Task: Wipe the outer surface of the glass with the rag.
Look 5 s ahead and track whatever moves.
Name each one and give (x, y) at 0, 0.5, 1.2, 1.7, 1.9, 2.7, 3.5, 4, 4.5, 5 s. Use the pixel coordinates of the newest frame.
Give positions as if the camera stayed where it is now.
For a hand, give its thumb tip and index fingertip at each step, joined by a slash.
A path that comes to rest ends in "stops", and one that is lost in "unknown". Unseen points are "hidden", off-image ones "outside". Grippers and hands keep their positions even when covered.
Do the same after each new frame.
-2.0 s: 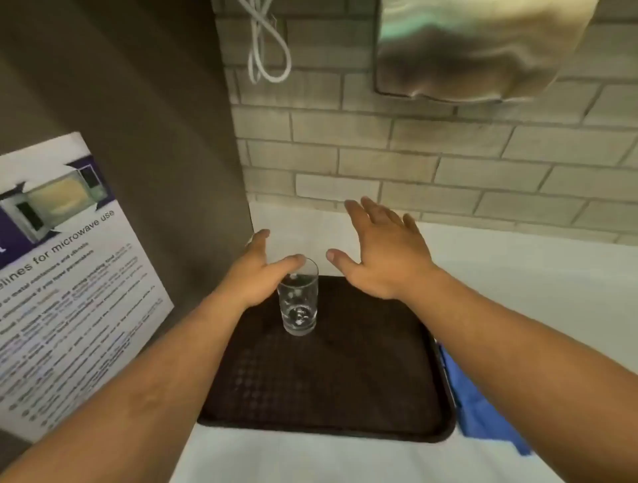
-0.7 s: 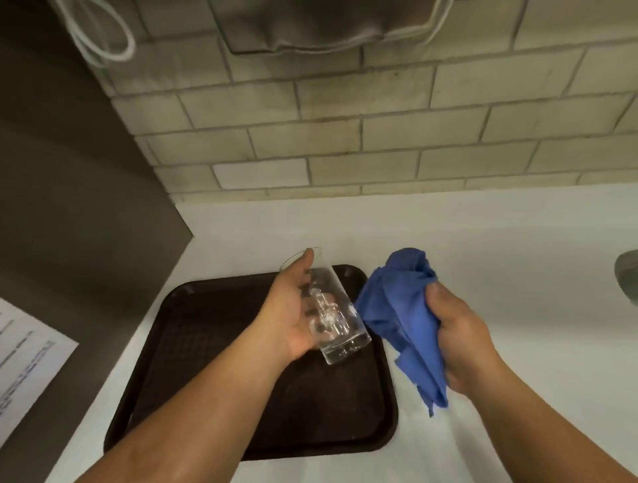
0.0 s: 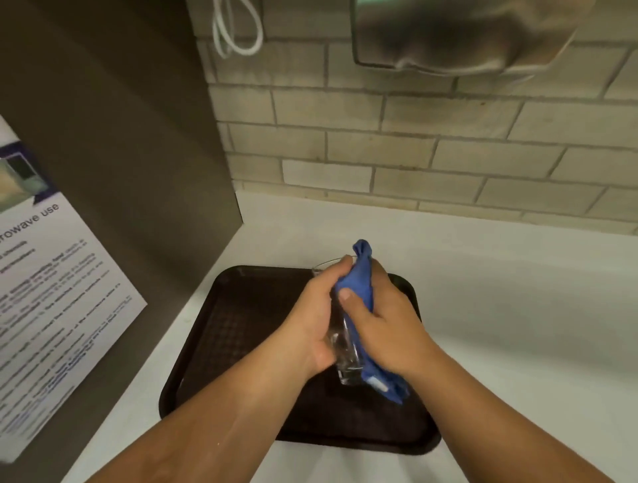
clear drinking glass: (340, 322) (336, 307) (325, 292) (329, 295) (334, 295) (324, 287) (332, 279) (311, 275) (312, 276) (324, 277)
blue rag: (364, 319) (355, 294) (354, 325) (356, 295) (359, 289) (342, 297) (353, 272) (335, 302) (330, 291) (341, 268)
left hand: (352, 258)/(377, 282) (346, 243)/(368, 271) (334, 231)/(350, 263) (317, 234)/(362, 262) (319, 232)/(359, 262) (320, 224)/(346, 257) (311, 234)/(349, 256) (294, 227)/(321, 251) (298, 225)/(327, 249) (317, 223)/(346, 247)
right hand: (344, 291)/(340, 258) (340, 262)/(335, 251) (332, 311)/(328, 277) (338, 257)/(336, 240) (347, 243)/(338, 241) (328, 272)/(329, 248) (338, 231)/(334, 230) (316, 291)/(310, 256) (313, 280)/(319, 243) (324, 241)/(335, 211)

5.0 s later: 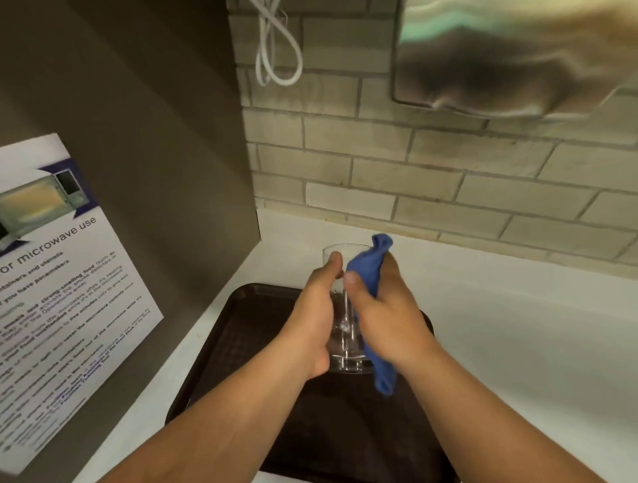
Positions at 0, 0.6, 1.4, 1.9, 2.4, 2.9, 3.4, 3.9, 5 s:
clear drinking glass: (346, 309) (351, 303) (346, 308) (337, 294) (348, 298) (327, 289) (334, 293) (336, 290) (333, 287)
blue rag: (372, 309) (373, 297) (368, 303) (358, 287) (371, 291) (350, 318) (352, 307) (355, 284) (360, 298)
left hand: (341, 252)/(369, 278) (328, 251)/(360, 271) (332, 253)/(367, 285) (318, 241)/(357, 269) (317, 252)/(360, 270) (314, 245)/(341, 263) (322, 249)/(347, 269) (328, 242)/(345, 258) (326, 239)/(346, 263)
right hand: (348, 271)/(360, 241) (356, 249)/(356, 244) (358, 259)/(349, 255) (346, 249)/(343, 240) (355, 243)/(350, 240) (324, 297)/(334, 261) (331, 278)/(338, 252) (337, 240)/(344, 229) (347, 252)/(339, 245)

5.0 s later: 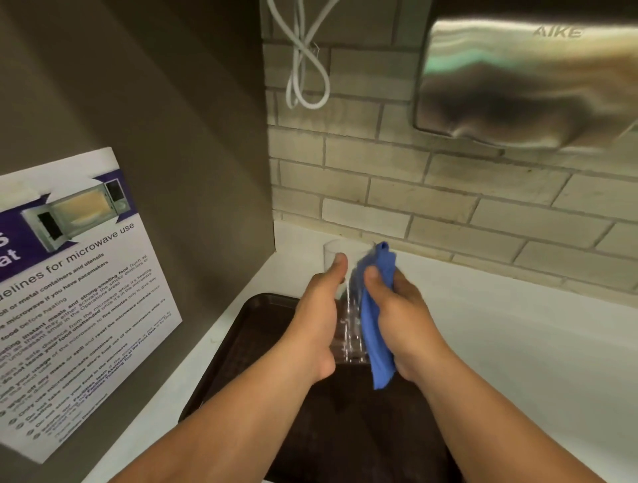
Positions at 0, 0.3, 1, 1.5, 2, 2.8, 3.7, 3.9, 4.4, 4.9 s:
clear drinking glass: (349, 302) (353, 307) (348, 302) (337, 293) (333, 288) (342, 294) (349, 300) (344, 292) (351, 294) (345, 282)
blue rag: (375, 314) (375, 307) (370, 313) (369, 313) (359, 320) (365, 321) (370, 288) (370, 304) (373, 297) (371, 293)
left hand: (345, 255)/(362, 278) (350, 258)/(375, 282) (333, 253)/(371, 282) (324, 246)/(351, 273) (321, 239)/(344, 263) (322, 255)/(357, 271) (330, 261)/(366, 279) (329, 253)/(355, 275) (330, 255)/(353, 268) (327, 251)/(352, 257)
right hand: (365, 268)/(357, 261) (363, 257)/(361, 256) (357, 265)/(355, 252) (355, 283)/(354, 260) (335, 299)/(344, 266) (343, 300)/(348, 272) (362, 245)/(359, 256) (369, 262)/(354, 282) (373, 256)/(362, 261) (368, 252)/(356, 266)

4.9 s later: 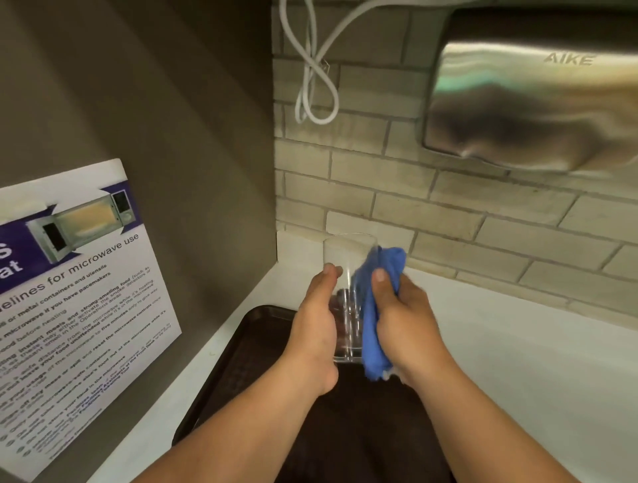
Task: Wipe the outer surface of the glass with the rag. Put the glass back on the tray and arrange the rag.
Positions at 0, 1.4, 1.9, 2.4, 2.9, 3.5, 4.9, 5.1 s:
clear drinking glass: (350, 299) (348, 313) (339, 308) (335, 300) (336, 305) (340, 319) (299, 323) (305, 363)
blue rag: (376, 312) (365, 300) (369, 328) (357, 338) (357, 329) (359, 313) (369, 352) (384, 317)
left hand: (333, 267)/(357, 274) (333, 273)/(363, 290) (325, 261)/(350, 290) (324, 255)/(344, 278) (321, 264)/(360, 291) (323, 269)/(363, 286) (325, 322)/(293, 295) (324, 388)/(306, 336)
right hand: (374, 269)/(361, 283) (360, 273)/(360, 260) (354, 312)/(349, 283) (333, 336)/(336, 285) (335, 322)/(342, 285) (342, 285)/(351, 277) (380, 303)/(352, 323) (387, 297)/(363, 294)

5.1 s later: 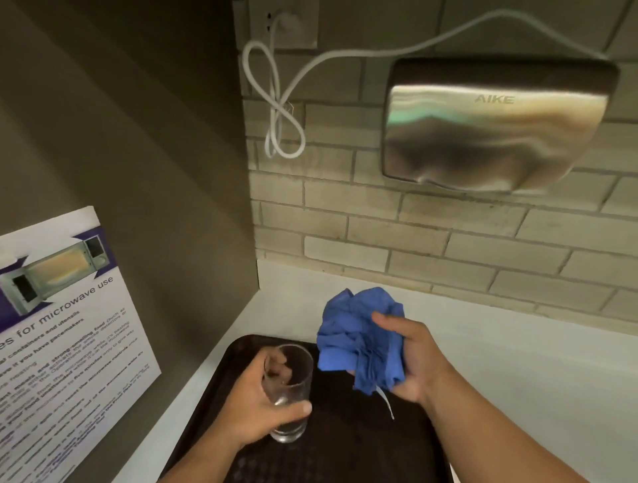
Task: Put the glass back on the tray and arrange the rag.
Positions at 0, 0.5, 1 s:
blue rag: (361, 339) (360, 318) (518, 385)
left hand: (310, 416)/(289, 364) (346, 291)/(351, 281) (485, 350)/(492, 351)
right hand: (362, 319)/(340, 317) (378, 320)/(345, 302) (571, 372)/(565, 368)

